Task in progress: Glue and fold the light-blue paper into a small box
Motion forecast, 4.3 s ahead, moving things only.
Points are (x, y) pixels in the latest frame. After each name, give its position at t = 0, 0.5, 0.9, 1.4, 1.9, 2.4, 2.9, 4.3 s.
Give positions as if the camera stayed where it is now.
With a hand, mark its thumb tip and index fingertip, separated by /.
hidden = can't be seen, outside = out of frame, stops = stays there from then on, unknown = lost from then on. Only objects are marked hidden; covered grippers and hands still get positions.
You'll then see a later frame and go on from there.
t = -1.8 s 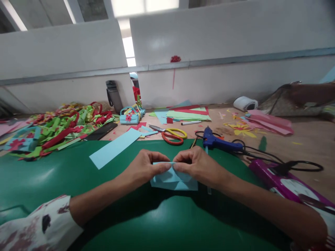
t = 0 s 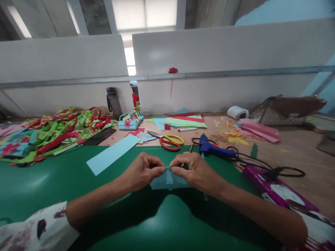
folded light-blue paper box: (170, 179) (169, 182) (163, 180) (168, 179) (164, 183) (168, 185) (170, 178) (167, 159)
left hand: (170, 171)/(166, 180) (165, 170)/(161, 177) (158, 167)/(154, 174) (165, 170)/(162, 176) (165, 172)/(163, 178) (168, 172)/(166, 178) (166, 169)/(165, 173) (156, 156)/(162, 159)
right hand: (172, 169)/(171, 177) (179, 170)/(180, 176) (184, 169)/(185, 174) (176, 166)/(177, 176) (177, 170)/(177, 178) (172, 166)/(175, 176) (176, 164)/(179, 174) (174, 169)/(171, 142)

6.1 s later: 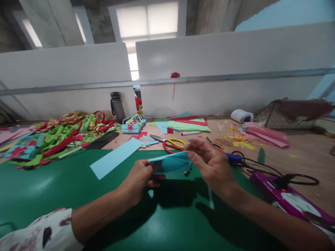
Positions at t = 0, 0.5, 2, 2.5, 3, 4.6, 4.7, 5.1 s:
folded light-blue paper box: (170, 164) (169, 165) (176, 168) (172, 161) (172, 172) stops
left hand: (164, 160)/(165, 165) (168, 164)/(170, 168) (168, 176)/(170, 182) (158, 157)/(175, 172) (158, 156)/(177, 164) (157, 160)/(177, 172) (168, 180)/(176, 179) (166, 185)/(177, 181)
right hand: (189, 151)/(188, 143) (179, 172)/(171, 171) (179, 162)/(189, 173) (180, 174)/(181, 182) (181, 184)/(170, 183) (184, 189)/(160, 187) (185, 189)/(161, 189) (180, 190)/(163, 189)

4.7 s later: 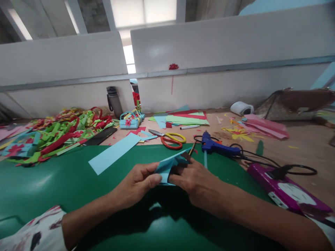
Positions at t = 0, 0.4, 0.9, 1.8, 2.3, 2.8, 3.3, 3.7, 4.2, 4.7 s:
folded light-blue paper box: (168, 167) (168, 167) (169, 167) (171, 161) (169, 165) (170, 171) (167, 173) (166, 175) stops
left hand: (165, 174)/(174, 172) (163, 179)/(175, 175) (167, 183)/(170, 184) (165, 182)/(168, 180) (165, 184)/(167, 179) (164, 173)/(162, 182) (161, 174)/(159, 183) (157, 187)/(158, 196) (150, 192)/(151, 200) (151, 195)/(151, 200)
right hand: (182, 182)/(159, 183) (178, 183)/(161, 182) (170, 185)/(174, 190) (176, 176)/(170, 183) (171, 176)/(171, 182) (172, 187)/(175, 196) (182, 193)/(186, 193) (183, 197)/(186, 198) (184, 198)/(184, 201) (178, 198)/(181, 208)

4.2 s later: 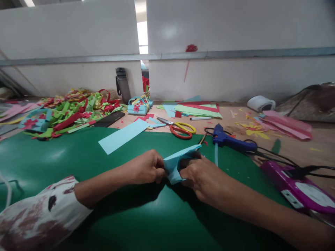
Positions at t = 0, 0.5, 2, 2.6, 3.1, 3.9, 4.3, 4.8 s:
left hand: (161, 176)/(161, 183) (162, 179)/(161, 183) (153, 161)/(154, 167) (171, 170)/(174, 173) (172, 181)/(172, 184) (182, 186)/(169, 193) (185, 180)/(170, 189) (184, 180)/(172, 193)
right hand: (195, 186)/(196, 188) (188, 185)/(190, 194) (185, 164)/(178, 162) (189, 160)/(187, 162) (191, 165)/(195, 174) (194, 177)/(195, 182) (197, 179)/(200, 183) (195, 174)/(198, 182)

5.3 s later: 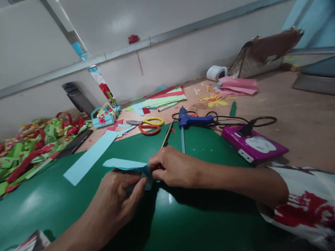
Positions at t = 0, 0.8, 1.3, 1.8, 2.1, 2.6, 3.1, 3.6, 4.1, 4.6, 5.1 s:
folded light-blue paper box: (133, 169) (136, 171) (137, 172) (135, 174) (136, 171) (136, 172) (131, 167) (129, 165) (127, 158) (135, 162) (130, 149)
left hand: (146, 180)/(137, 200) (146, 186)/(145, 198) unknown
right hand: (159, 175)/(158, 182) (165, 179)/(161, 181) (165, 181)/(163, 183) (160, 178)/(161, 184) (164, 182)/(162, 184) (165, 184)/(161, 186) (158, 170)/(161, 180) (155, 170)/(156, 179) (150, 176)/(153, 174) (149, 170)/(153, 172) (149, 164)/(154, 168)

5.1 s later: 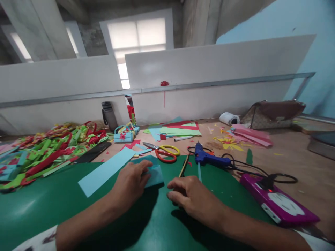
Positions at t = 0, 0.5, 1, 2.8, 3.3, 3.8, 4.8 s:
folded light-blue paper box: (150, 172) (159, 159) (156, 159) stops
long light-blue paper sheet: (107, 171) (107, 171) (107, 171) hidden (115, 159) (132, 246) (159, 202)
left hand: (147, 173)/(153, 166) (154, 154)/(157, 149) (124, 171)/(123, 168) unknown
right hand: (170, 194)/(173, 200) (170, 198)/(171, 202) (167, 203)/(168, 207) (154, 197)/(148, 197) (150, 193)/(144, 181) (185, 235)/(174, 233) (186, 204)/(191, 217)

